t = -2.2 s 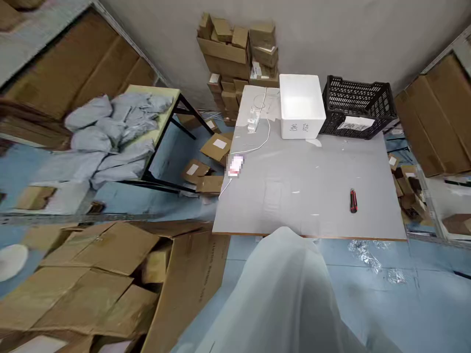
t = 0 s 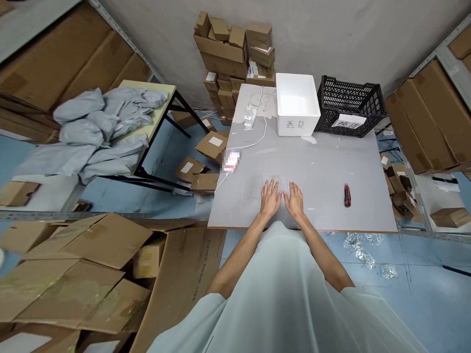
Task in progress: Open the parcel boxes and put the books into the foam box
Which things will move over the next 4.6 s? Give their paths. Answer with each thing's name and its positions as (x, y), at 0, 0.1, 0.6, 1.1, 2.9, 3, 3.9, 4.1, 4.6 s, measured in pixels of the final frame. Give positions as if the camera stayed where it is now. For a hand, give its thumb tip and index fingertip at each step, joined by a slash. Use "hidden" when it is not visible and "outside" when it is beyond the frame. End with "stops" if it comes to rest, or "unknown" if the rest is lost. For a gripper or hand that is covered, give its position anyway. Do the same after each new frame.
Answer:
taped cardboard parcel box, medium: (55, 289) (55, 289) (55, 289) (55, 289) hidden hidden (273, 177) stops
taped cardboard parcel box, tall: (92, 240) (92, 240) (92, 240) (92, 240) (81, 209) (161, 191) (301, 172) stops
left hand: (280, 192)/(279, 183) (279, 190)/(277, 181) (244, 198)/(235, 187) outside unknown
right hand: (285, 192)/(289, 183) (287, 192)/(290, 182) (270, 184)/(270, 171) (140, 268)/(128, 243) (126, 210)/(144, 203) (188, 204)/(201, 196) (311, 187)/(313, 183) (308, 188)/(311, 184) (269, 191)/(270, 179)

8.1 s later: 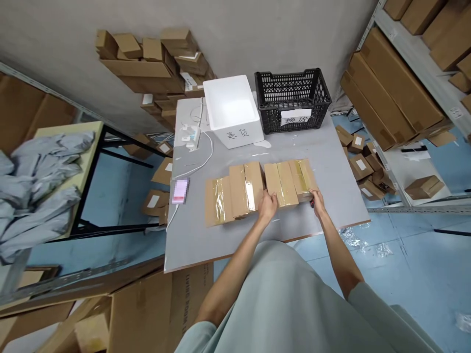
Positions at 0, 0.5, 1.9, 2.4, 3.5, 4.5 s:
oblong taped parcel box with label: hidden hidden outside outside (224, 269) (237, 246)
left hand: (274, 194)/(268, 190) (279, 203)/(271, 191) outside outside (242, 284)/(239, 275) (223, 228)/(215, 213)
right hand: (310, 190)/(310, 192) (307, 194)/(309, 186) outside outside (242, 257)/(241, 247) (254, 222)/(257, 204)

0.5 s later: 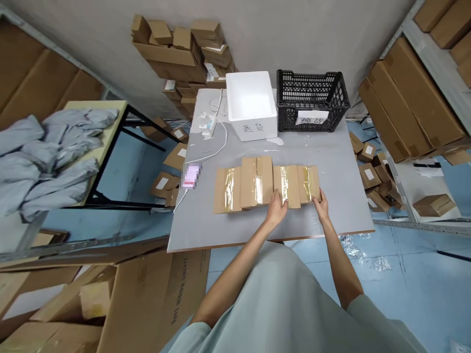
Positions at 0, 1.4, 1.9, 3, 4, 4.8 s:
taped cardboard parcel box, medium: (228, 189) (228, 189) (228, 189) (228, 189) (228, 193) (232, 160)
taped cardboard parcel box, tall: (257, 181) (257, 181) (257, 181) (257, 181) (255, 184) (258, 152)
oblong taped parcel box with label: hidden outside outside (226, 257) (240, 237) (240, 237)
left hand: (286, 200)/(279, 188) outside outside (241, 274)/(239, 265) (229, 218)/(222, 202) (231, 181)/(221, 170)
right hand: (314, 195)/(316, 188) outside/(54, 340) outside (244, 247)/(244, 238) (260, 216)/(264, 199) (263, 174)/(258, 161)

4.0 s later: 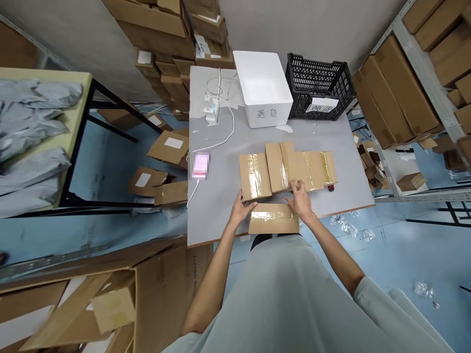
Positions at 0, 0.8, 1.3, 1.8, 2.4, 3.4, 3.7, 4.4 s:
taped cardboard parcel box, medium: (255, 176) (252, 144) stops
taped cardboard parcel box, tall: (282, 166) (278, 136) stops
taped cardboard parcel box, wide with label: (309, 171) (309, 171) (309, 171) (306, 146) (304, 135) stops
small parcel box with yellow tape: (327, 168) (327, 168) (327, 168) (322, 146) (322, 134) stops
oblong taped parcel box with label: (274, 219) (274, 219) (274, 219) (274, 219) (274, 219) (288, 190) (285, 190) (284, 188)
left hand: (257, 200)/(244, 187) (250, 166)/(237, 156) (299, 198)/(289, 186) (299, 169)/(296, 170) (260, 187)/(253, 184) (267, 192)/(267, 186) (264, 193)/(263, 189) (263, 205)/(264, 198)
right hand: (287, 196)/(289, 180) (282, 158)/(277, 146) (316, 190)/(331, 174) (309, 168)/(321, 157) (305, 189)/(307, 183) (302, 180)/(300, 181) (301, 181)/(298, 181) unknown

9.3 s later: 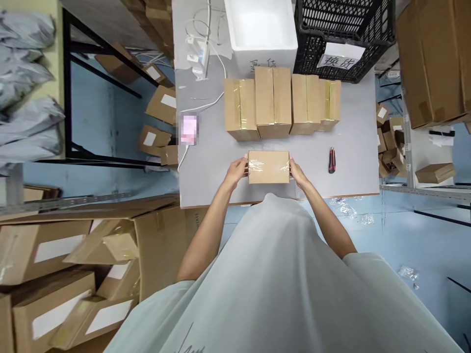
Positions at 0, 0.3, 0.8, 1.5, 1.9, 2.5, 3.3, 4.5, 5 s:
red and black utility knife: (332, 160) (332, 160) (332, 160) (332, 160) (332, 160) (332, 160) (332, 160) (270, 165) (265, 173)
left hand: (250, 152)/(253, 163) (247, 156)/(256, 165) (260, 176)/(260, 171) unknown
right hand: (290, 153)/(278, 162) (291, 156)/(281, 162) (284, 178)/(285, 172) (292, 155)/(284, 160) (293, 172)/(293, 163) (284, 180)/(285, 161) (291, 175)/(288, 169) (276, 172)/(269, 165) (269, 177)/(265, 172)

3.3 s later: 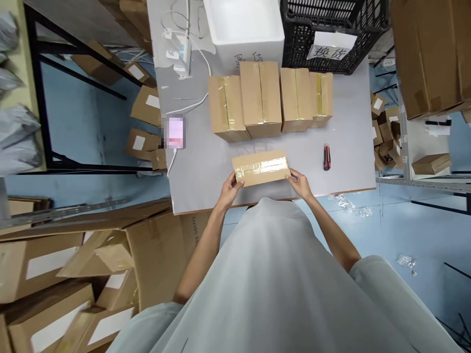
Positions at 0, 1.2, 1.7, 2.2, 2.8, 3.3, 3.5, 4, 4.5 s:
red and black utility knife: (327, 157) (258, 169) (254, 177) (242, 187) (249, 181) (252, 179) (253, 178) (264, 171) (250, 169)
left hand: (245, 180)/(243, 169) (247, 174)/(242, 162) (248, 176)/(243, 163) (247, 176)/(244, 163) (244, 178)/(256, 172) (249, 177)/(256, 169) (251, 178)/(257, 170) (253, 179)/(247, 164) (247, 176)/(245, 161)
right hand: (284, 175)/(282, 168) (265, 176)/(260, 168) (260, 181)/(256, 175) (252, 202)/(245, 181) (257, 193)/(253, 175) (261, 193)/(259, 174) (263, 192)/(261, 175) (264, 177)/(264, 174) (256, 171)/(258, 168)

